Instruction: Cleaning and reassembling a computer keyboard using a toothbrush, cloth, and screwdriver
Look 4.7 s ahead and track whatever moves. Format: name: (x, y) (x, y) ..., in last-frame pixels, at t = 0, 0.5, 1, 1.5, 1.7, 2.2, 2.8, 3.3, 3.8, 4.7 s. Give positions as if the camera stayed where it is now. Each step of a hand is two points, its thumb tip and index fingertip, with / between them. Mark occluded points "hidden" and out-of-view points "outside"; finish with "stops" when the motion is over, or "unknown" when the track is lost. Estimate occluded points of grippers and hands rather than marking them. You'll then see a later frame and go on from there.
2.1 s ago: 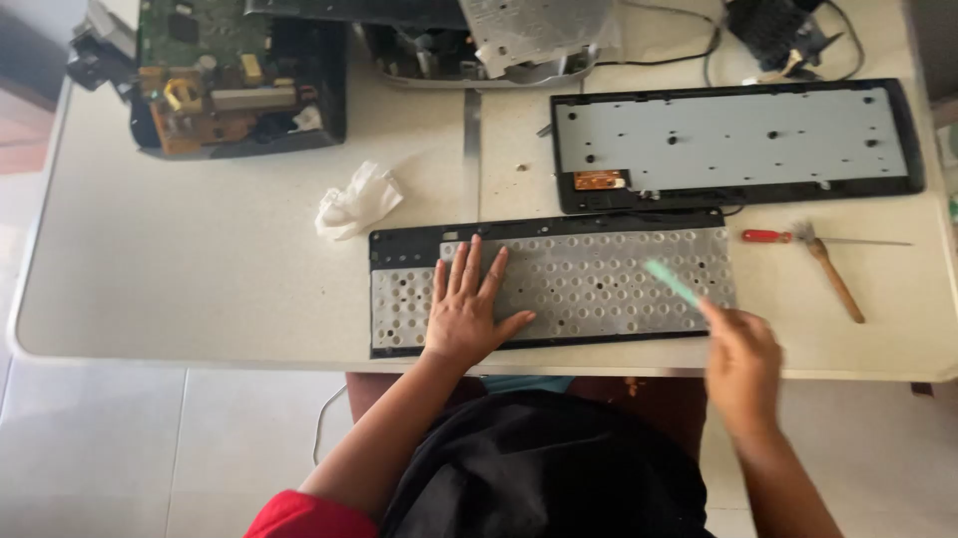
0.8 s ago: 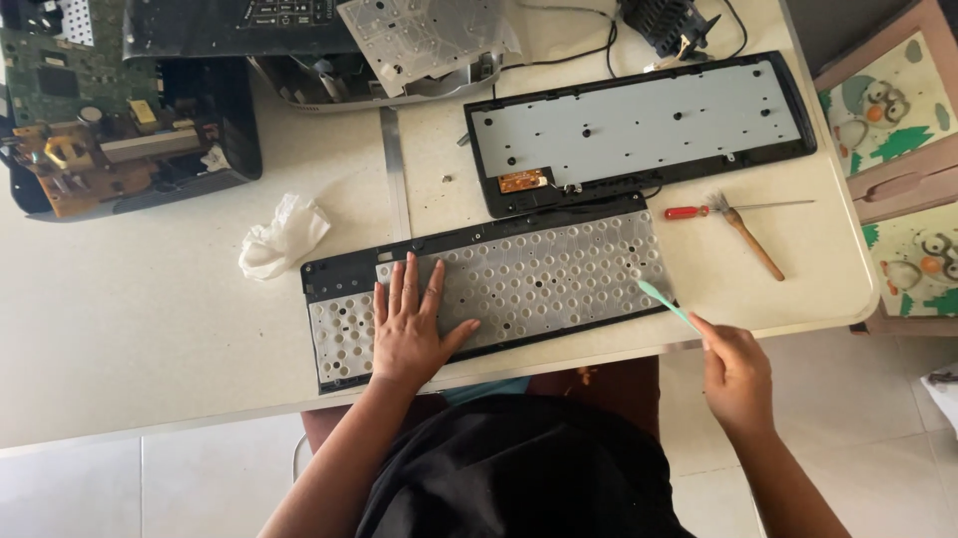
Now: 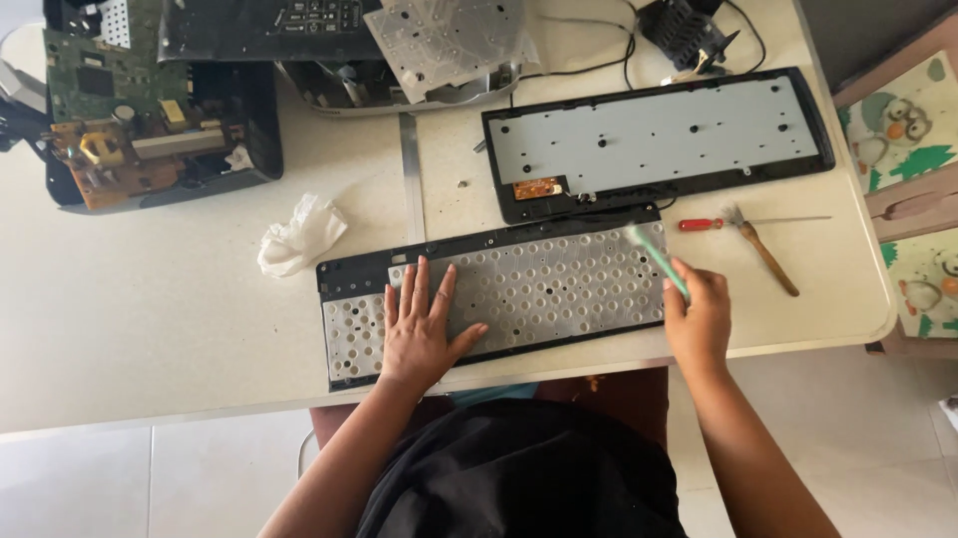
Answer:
green toothbrush: (663, 263) (683, 232) (677, 225) (692, 237) (728, 244) (720, 247) (532, 154) (570, 139) (738, 209) (588, 367)
translucent keyboard circuit membrane: (446, 39) (446, 39) (446, 39) (446, 39) (446, 39) (490, 28) (489, 102) (481, 113) (541, 161) (524, 296)
left hand: (487, 329)/(451, 269) (389, 319)/(344, 285) (385, 319)/(338, 282) (389, 247)/(363, 220) (392, 86)/(387, 93) (457, 68)/(451, 80) (424, 154)/(424, 156) (415, 164)/(419, 161) (407, 208)/(412, 200) (381, 341)/(373, 355)
right hand: (670, 285)/(676, 262) (676, 253)/(680, 246) (675, 243)/(676, 250) (681, 240)/(683, 246) (701, 241)/(693, 251) (692, 245)/(688, 249) (515, 180)/(549, 126) (569, 139)/(571, 136) (736, 180)/(734, 186) (608, 328)/(601, 333)

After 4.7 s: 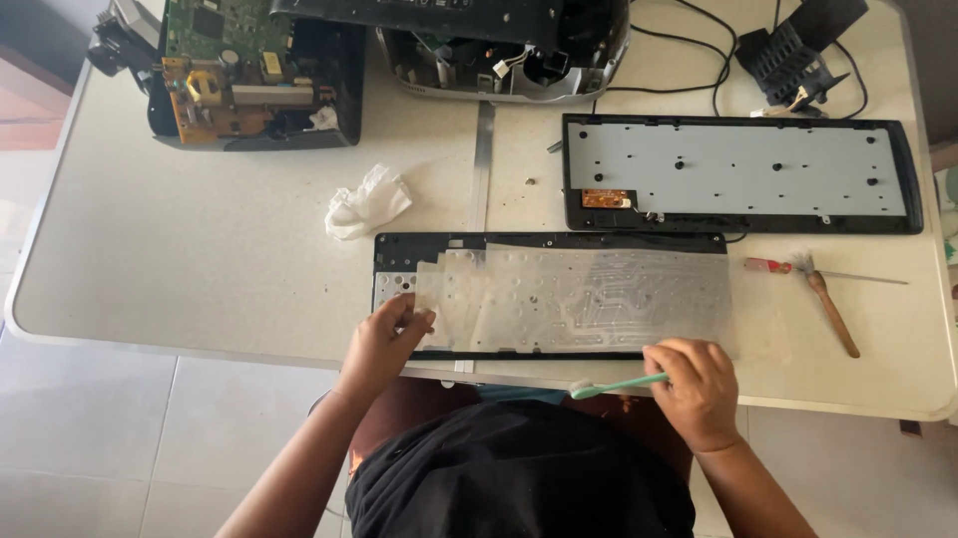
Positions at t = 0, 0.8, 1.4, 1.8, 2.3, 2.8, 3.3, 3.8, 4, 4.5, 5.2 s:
green toothbrush: (629, 383) (601, 386) (549, 316) (582, 296) (600, 289) (639, 276) (770, 292) (815, 288) (816, 288) (881, 270) (796, 286)
translucent keyboard circuit membrane: (576, 300) (561, 304) (600, 305) (600, 306) (611, 305) (555, 303) (562, 306) (572, 302) (571, 302) (593, 278) (566, 306)
left hand: (429, 317)/(417, 329) (397, 321)/(393, 319) (496, 335)/(490, 321) (429, 319)/(420, 293) (411, 307)/(391, 271) (388, 306)/(386, 297) (387, 309)/(387, 305) (382, 307)/(384, 307) (382, 307)/(385, 309) (367, 268)/(369, 272) (382, 308)/(379, 313)
right hand: (656, 348)/(648, 352) (613, 363)/(616, 362) (513, 344)/(509, 330) (549, 323)/(549, 331) (557, 316)/(557, 328) (602, 294)/(591, 285) (753, 318)/(752, 312) (760, 305)/(768, 302) (760, 307)/(766, 305) (805, 280)/(810, 280) (745, 313)/(745, 308)

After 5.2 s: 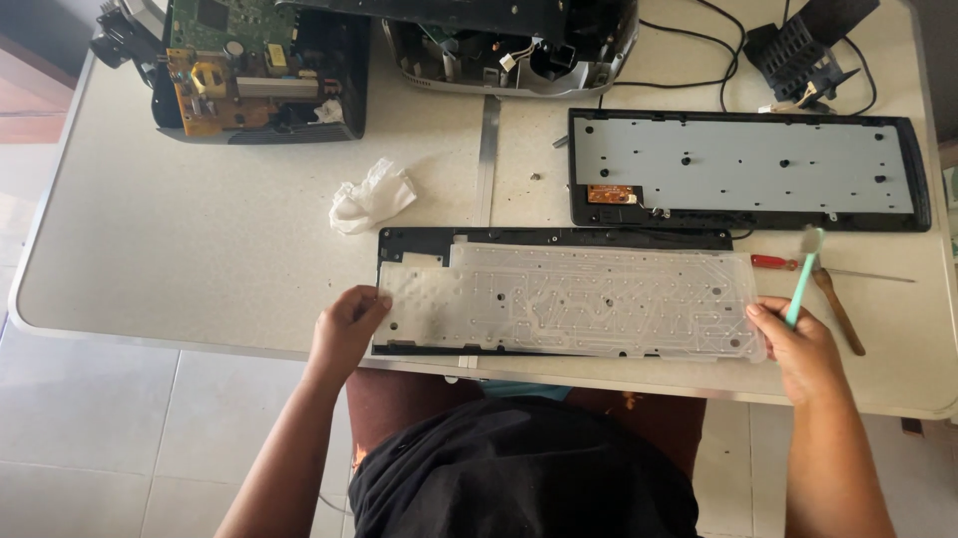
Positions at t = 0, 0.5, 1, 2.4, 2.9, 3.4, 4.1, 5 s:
green toothbrush: (802, 284) (897, 263) outside (922, 141) (930, 145) (949, 151) (898, 256) (814, 282)
translucent keyboard circuit membrane: (570, 302) (600, 281) (624, 251) (732, 152) (725, 161) (734, 162) (620, 241) (589, 271)
black keyboard back case with metal plate: (745, 169) (745, 169) (745, 169) (745, 169) (733, 169) (740, 170) (624, 254) (583, 280)
left hand: (386, 303)/(384, 309) (377, 276)/(378, 270) (399, 273)/(398, 268) (572, 127)/(559, 119) (581, 144)/(569, 146) (582, 143)/(578, 144) (422, 222)/(433, 219) (401, 259)/(391, 239)
right hand: (750, 310)/(750, 306) (809, 294)/(808, 288) (856, 290)/(857, 291) (890, 168)/(899, 188) (899, 176)/(907, 184) (904, 185)/(917, 199) (836, 277)/(845, 285) (774, 298)/(782, 303)

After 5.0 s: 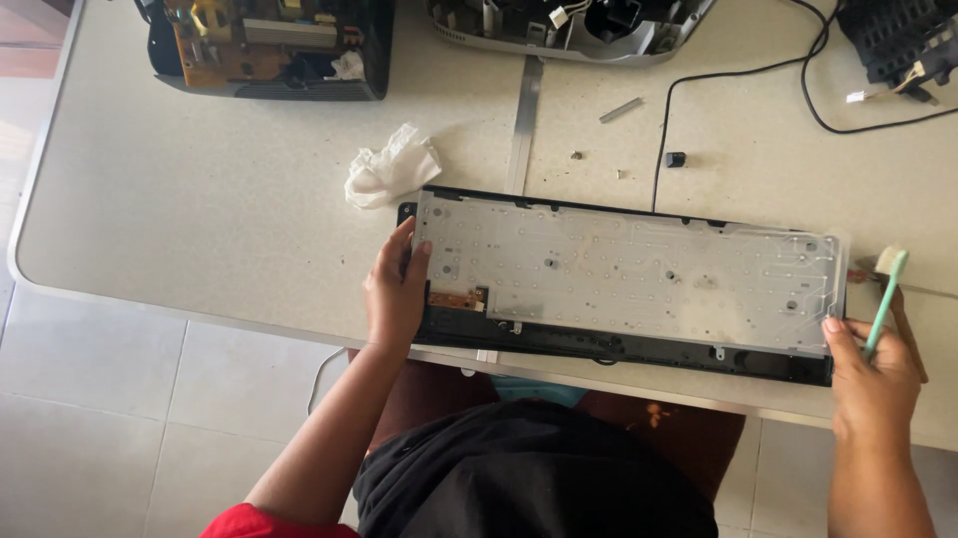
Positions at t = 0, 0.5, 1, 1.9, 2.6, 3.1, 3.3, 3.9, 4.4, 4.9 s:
green toothbrush: (883, 306) (914, 337) (916, 357) (893, 359) (913, 343) (913, 346) (914, 345) (910, 340) (882, 319) (900, 336)
translucent keyboard circuit membrane: (629, 275) (644, 276) (654, 272) (664, 273) (657, 275) (657, 275) (657, 276) (645, 276) (640, 279) (649, 278)
left hand: (423, 249)/(413, 224) (426, 240)/(416, 215) (427, 228)/(418, 206) (423, 224)/(419, 202) (424, 226)/(425, 209) (478, 281)/(439, 193) (477, 278)/(451, 204) (482, 276)/(480, 185) (477, 280)/(482, 190) (462, 288)/(475, 196)
right hand: (832, 320)/(839, 325) (859, 320)/(860, 327) (888, 321)/(880, 342) (922, 324)/(923, 322) (868, 314)/(873, 320) (868, 318)/(873, 324) (863, 320)/(868, 322) (849, 326)/(860, 332) (824, 332)/(837, 325) (840, 330)/(849, 334)

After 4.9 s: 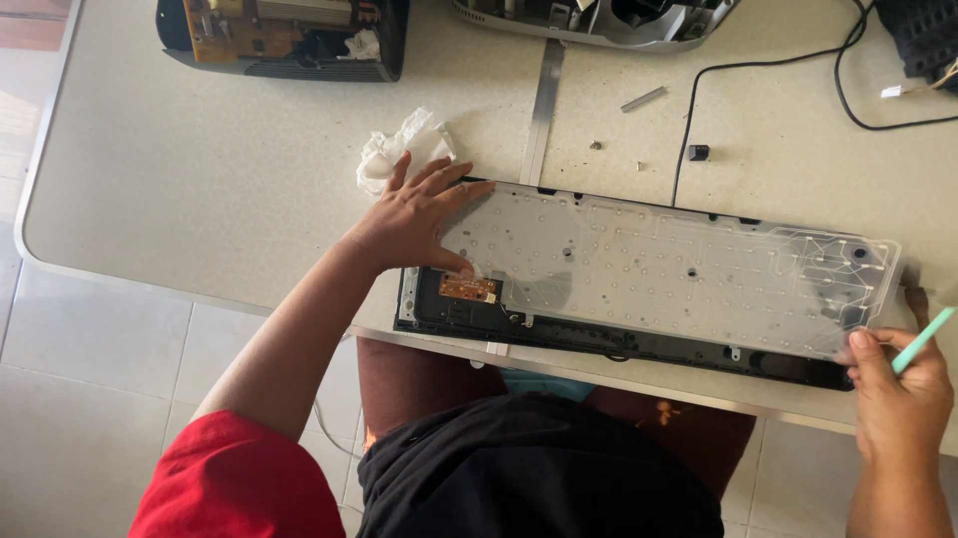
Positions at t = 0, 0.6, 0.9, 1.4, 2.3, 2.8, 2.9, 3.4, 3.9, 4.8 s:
green toothbrush: (922, 339) (887, 312) (898, 316) (905, 314) (887, 315) (858, 318) (809, 323) (592, 274) (499, 192) (491, 187)
translucent keyboard circuit membrane: (663, 272) (655, 271) (656, 271) (655, 270) (652, 270) (647, 270) stops
left hand: (472, 278)/(487, 184) (473, 278)/(488, 183) (463, 248)/(461, 182) (472, 260)/(479, 189) (487, 267)/(504, 209) (479, 270)/(503, 236) (478, 269)/(502, 237) (482, 303)/(489, 256) (485, 323)/(476, 267) (482, 322)/(444, 263)
right hand: (858, 331)/(868, 336) (848, 337)/(845, 341) (846, 338)/(852, 338) (850, 335)/(852, 340) (840, 338)/(851, 338) (826, 343)/(862, 327) (814, 336)/(814, 317) (633, 265)/(606, 243) (533, 202)/(527, 180) (513, 207)/(520, 198)

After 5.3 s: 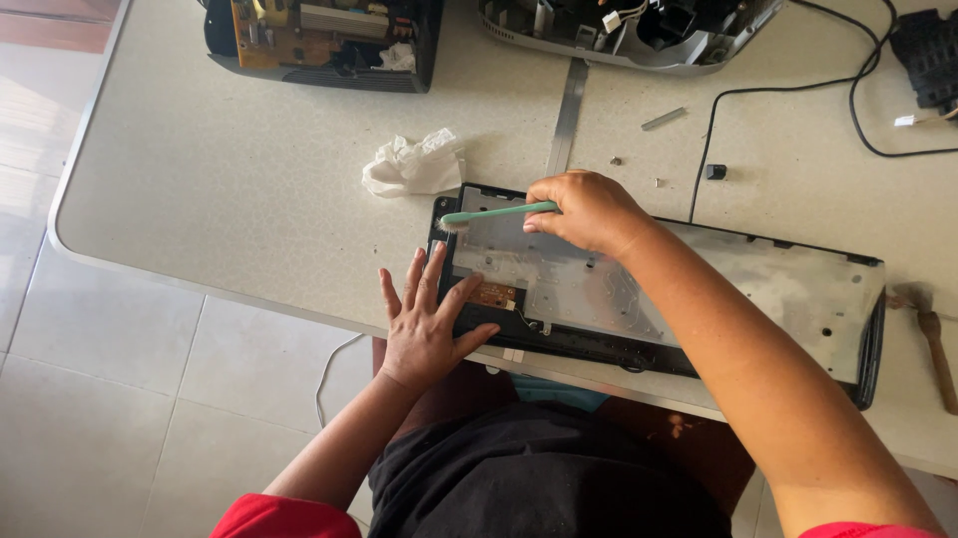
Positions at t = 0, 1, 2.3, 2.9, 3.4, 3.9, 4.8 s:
green toothbrush: (501, 212) (502, 205) (767, 192) stops
red-handled screwdriver: (901, 303) (901, 303) (901, 303) (909, 300) (915, 233) (840, 242) (595, 271)
left hand: (499, 327)/(477, 275) (499, 330)/(467, 276) (502, 308)/(502, 272) (468, 311)/(469, 279) (481, 319)/(485, 287) (503, 312)/(508, 282) (503, 310)/(508, 286)
right hand: (532, 226)/(532, 219) (528, 236)/(528, 189) outside (888, 298)/(890, 279) (908, 243)/(927, 239) unknown

